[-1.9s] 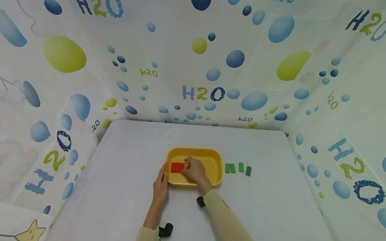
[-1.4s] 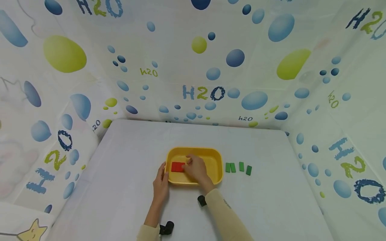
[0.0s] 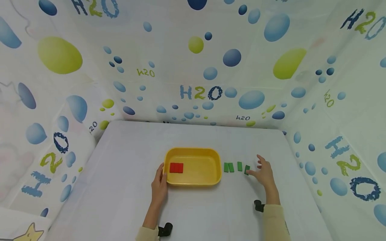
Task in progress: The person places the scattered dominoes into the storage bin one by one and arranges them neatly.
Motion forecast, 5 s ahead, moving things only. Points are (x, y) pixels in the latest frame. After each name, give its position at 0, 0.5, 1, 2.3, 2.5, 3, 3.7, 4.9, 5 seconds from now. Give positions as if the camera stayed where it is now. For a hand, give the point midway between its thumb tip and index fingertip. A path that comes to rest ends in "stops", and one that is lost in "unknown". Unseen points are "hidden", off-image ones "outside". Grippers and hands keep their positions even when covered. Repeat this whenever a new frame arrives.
dark green domino: (247, 169) (247, 169) (247, 169) (247, 170) (247, 170) (248, 169) (250, 168) (222, 153) (219, 153)
right hand: (248, 163) (244, 171) (243, 172) (243, 171) (243, 170) (243, 170) (245, 169) (217, 153) (214, 153)

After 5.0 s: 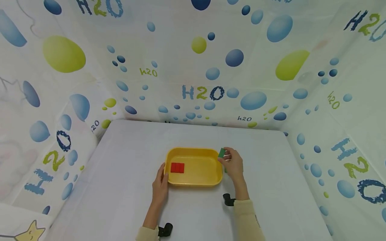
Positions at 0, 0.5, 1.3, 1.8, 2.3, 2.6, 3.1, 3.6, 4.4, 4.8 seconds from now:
dark green domino: (221, 153) (206, 155) (190, 161) (187, 165) stops
right hand: (216, 153) (201, 155) (185, 163) (180, 166) (180, 168) (180, 168) (180, 168) (180, 168) (181, 167) (187, 159)

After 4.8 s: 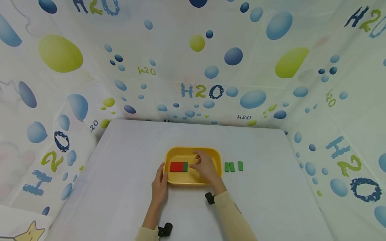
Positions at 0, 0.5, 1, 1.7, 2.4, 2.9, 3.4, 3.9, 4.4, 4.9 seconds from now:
right hand: (187, 159) (215, 148) (246, 151) (243, 165) (237, 166) stops

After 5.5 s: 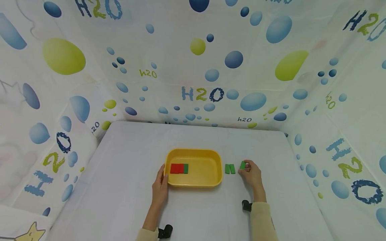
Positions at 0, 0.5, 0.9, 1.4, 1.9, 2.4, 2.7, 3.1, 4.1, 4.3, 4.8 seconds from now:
light green domino: (243, 165) (237, 154) (214, 152) (197, 160) (193, 164) (192, 166) (192, 168) stops
right hand: (237, 166) (230, 154) (208, 152) (191, 160) (187, 165) stops

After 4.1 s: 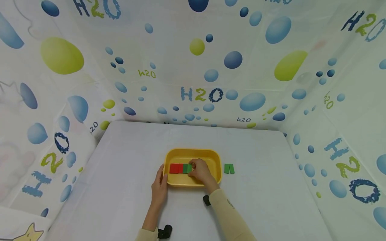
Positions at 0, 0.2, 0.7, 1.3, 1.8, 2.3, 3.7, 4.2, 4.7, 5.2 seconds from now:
right hand: (184, 170) (183, 170) (185, 167) (196, 153) (219, 149) (235, 156) (229, 168) stops

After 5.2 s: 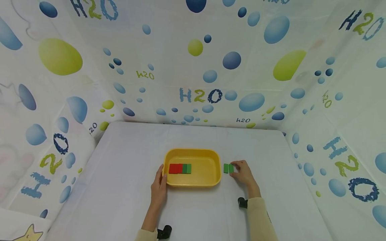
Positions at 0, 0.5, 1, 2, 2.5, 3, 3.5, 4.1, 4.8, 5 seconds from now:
light green domino: (231, 169) (233, 168) (234, 167) (237, 156) (231, 152) (221, 152) (205, 156) (198, 162) (194, 167) (193, 168)
right hand: (226, 169) (228, 168) (230, 167) (231, 157) (225, 153) (215, 153) (199, 156) (192, 163) (189, 168) (188, 169)

